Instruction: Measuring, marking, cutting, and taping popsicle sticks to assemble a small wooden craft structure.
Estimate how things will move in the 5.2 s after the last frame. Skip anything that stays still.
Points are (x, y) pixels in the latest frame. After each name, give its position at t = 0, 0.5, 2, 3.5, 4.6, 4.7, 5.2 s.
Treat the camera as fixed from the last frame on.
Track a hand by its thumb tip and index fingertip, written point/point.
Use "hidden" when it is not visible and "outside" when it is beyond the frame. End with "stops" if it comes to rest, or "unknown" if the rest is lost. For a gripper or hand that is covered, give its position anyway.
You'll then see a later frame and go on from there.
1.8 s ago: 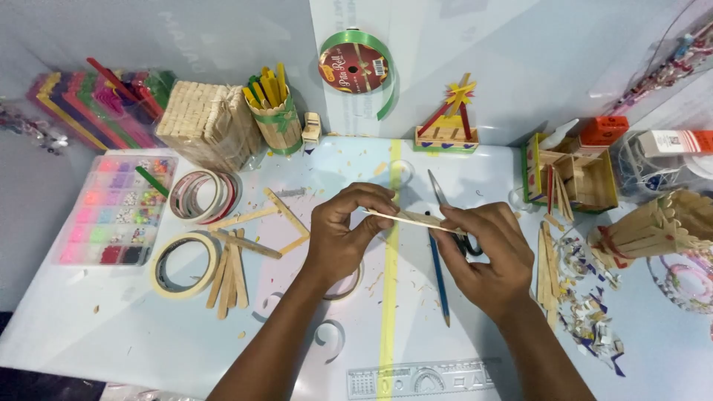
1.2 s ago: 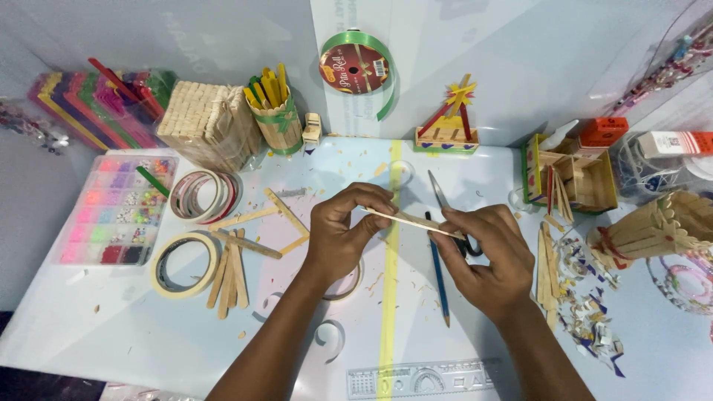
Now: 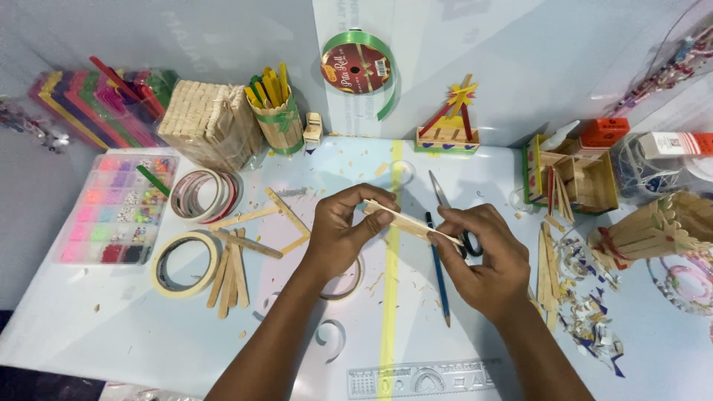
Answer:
square popsicle-stick panel: (411, 225) (413, 230) (406, 237) (428, 238) (417, 199) (418, 196) (403, 200)
left hand: (393, 211)/(396, 205) (410, 229)/(408, 202) (387, 202)/(386, 194) (418, 233)/(422, 236) (383, 222)/(394, 210) (361, 196)/(363, 204) (375, 194)/(376, 206)
right hand: (436, 235)/(442, 209) (434, 236)/(432, 210) (439, 228)/(440, 206) (428, 237)/(423, 214) (432, 231)/(431, 233) (435, 228)/(433, 232) (407, 233)/(405, 247)

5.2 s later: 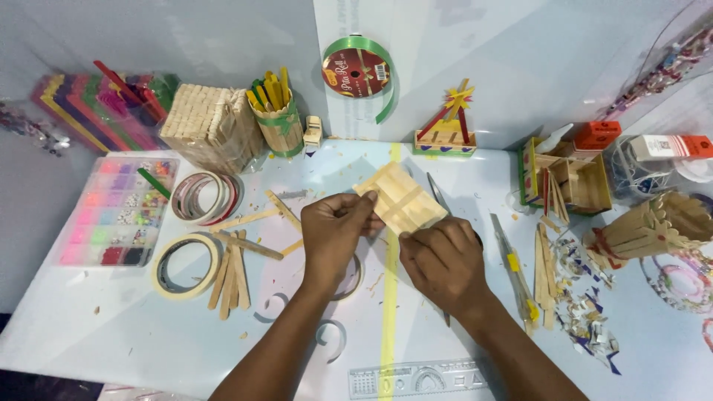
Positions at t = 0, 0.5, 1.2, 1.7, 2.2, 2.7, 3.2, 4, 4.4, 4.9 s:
square popsicle-stick panel: (401, 200) (394, 188) (402, 186) (411, 189) (409, 189) (409, 190) (409, 189) (405, 187) stops
left hand: (374, 195)/(374, 207) (365, 187)/(368, 199) (365, 184)/(366, 193) (372, 189)/(354, 165) (370, 190)/(355, 163) (371, 192)/(355, 164) (371, 193)/(355, 165) (363, 188)/(349, 163) stops
right hand: (406, 232)/(403, 246) (381, 246)/(394, 229) (417, 234)/(407, 237) (409, 238)/(406, 246) (410, 238)/(406, 249) (410, 238)/(405, 247) (411, 237)/(404, 244) (409, 243)/(400, 244) (409, 243)/(400, 245) (416, 238)/(402, 244)

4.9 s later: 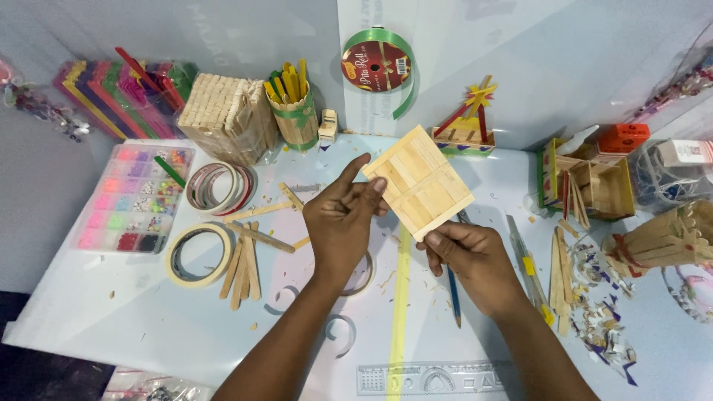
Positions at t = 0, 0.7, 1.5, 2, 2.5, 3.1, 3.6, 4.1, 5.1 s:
square popsicle-stick panel: (419, 183) (419, 183) (419, 184) (421, 186) (428, 192) (441, 184) (441, 185) (429, 189) (431, 190)
narrow wooden stick: (391, 206) (392, 207) (392, 208) (393, 208) (399, 213) (417, 202) (417, 202) (403, 210) (402, 210)
left hand: (379, 182)/(365, 157) (380, 182)/(367, 160) (379, 181)/(365, 160) (383, 185)/(370, 161) (390, 188)/(379, 162) (419, 210)/(419, 192) (416, 208)/(420, 196) (379, 183)/(386, 167) (387, 189)/(379, 163)
right hand: (432, 236)/(417, 241) (429, 237)/(418, 244) (438, 225)/(421, 243) (441, 225)/(430, 228) (419, 239)/(416, 245) (434, 232)/(431, 237) (436, 233)/(431, 241) (429, 244)/(424, 245) (427, 238)/(423, 239)

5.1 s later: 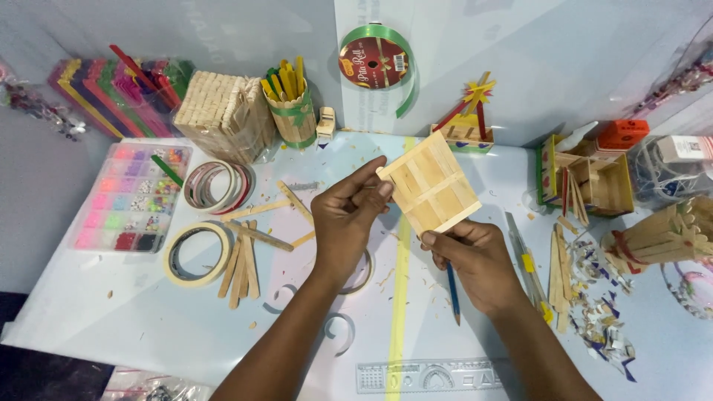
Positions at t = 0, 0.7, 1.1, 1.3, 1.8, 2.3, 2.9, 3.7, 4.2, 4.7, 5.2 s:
square popsicle-stick panel: (430, 187) (428, 185) (423, 182) (421, 183) (421, 183) (424, 188) (397, 201) (401, 197) (427, 177) stops
left hand: (385, 187)/(378, 161) (388, 186)/(380, 172) (385, 185)/(379, 179) (384, 183)/(379, 180) (384, 184)/(379, 180) (388, 205)/(388, 195) (365, 214)/(361, 207) (367, 213)/(361, 210) (410, 193)/(406, 191) (401, 183)/(405, 177) (403, 186)/(405, 184)
right hand: (426, 236)/(422, 237) (423, 233)/(418, 237) (425, 232)/(419, 235) (425, 230)/(420, 235) (425, 232)/(422, 241) (436, 223)/(432, 228) (419, 215)/(424, 226) (422, 213)/(430, 227) (422, 214)/(422, 223) (424, 220)/(424, 225) (423, 219)/(420, 219)

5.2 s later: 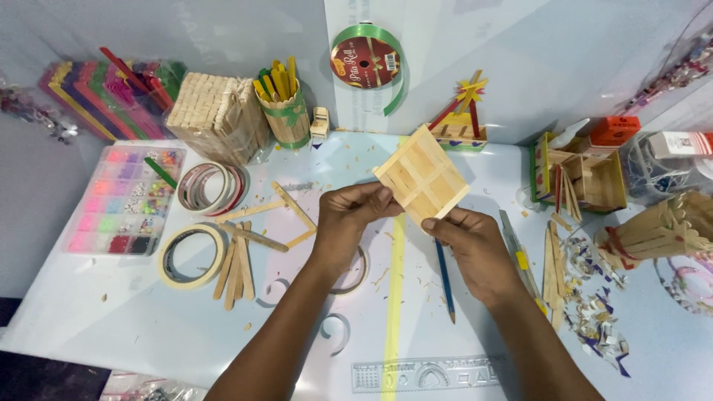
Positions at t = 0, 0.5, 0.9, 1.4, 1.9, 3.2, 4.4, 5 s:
square popsicle-stick panel: (422, 176) (410, 171) (401, 168) (403, 166) (407, 169) (418, 188) (437, 220) (436, 219)
narrow wooden stick: (401, 202) (386, 196) (382, 193) (384, 193) (387, 195) (383, 202) (405, 223) (403, 221)
blue pencil: (444, 275) (444, 275) (444, 275) (444, 275) (444, 275) (444, 275) (508, 157) (509, 149)
left hand: (396, 186)/(398, 183) (377, 181)/(381, 182) (372, 177)/(373, 179) (370, 178)/(374, 179) (376, 180)/(379, 179) (381, 184)/(382, 182) (408, 210)/(414, 203) (406, 210)/(414, 204)
right hand: (417, 218)/(414, 219) (411, 229)/(414, 226) (414, 224)/(422, 217) (417, 220)/(423, 217) (423, 211)/(417, 219) (438, 273)/(458, 278) (476, 167)/(463, 167) (475, 159)/(462, 163)

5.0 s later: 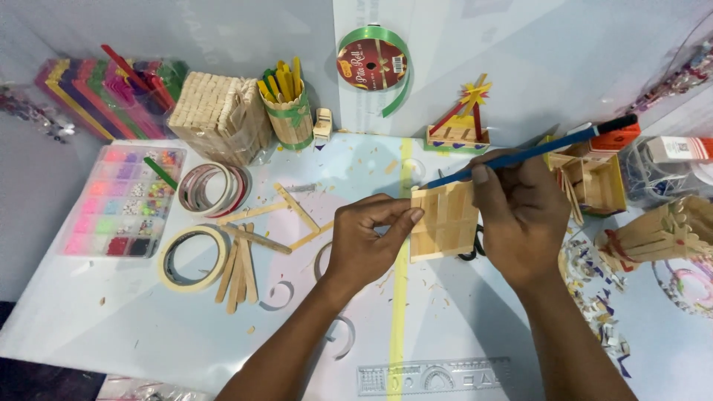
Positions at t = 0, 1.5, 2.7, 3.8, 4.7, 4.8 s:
square popsicle-stick panel: (442, 222) (409, 186) (408, 186) (413, 250) stops
narrow wooden stick: (412, 224) (380, 204) (379, 203) (366, 202) (392, 207) (392, 207)
blue pencil: (527, 154) (494, 239) (498, 237) (452, 221) (428, 268) (428, 268)
black-handled scissors: (474, 245) (474, 245) (474, 245) (474, 245) (465, 222) (465, 218)
left hand: (415, 213)/(423, 207) (375, 182)/(381, 185) (374, 179)/(381, 187) (366, 179)/(366, 166) (396, 202)/(404, 191) (396, 202)/(404, 193)
right hand: (487, 163)/(474, 167) (456, 242)/(454, 233) (468, 240)/(463, 237) (444, 239)/(453, 239) (458, 251)/(477, 233) (458, 247)/(475, 228)

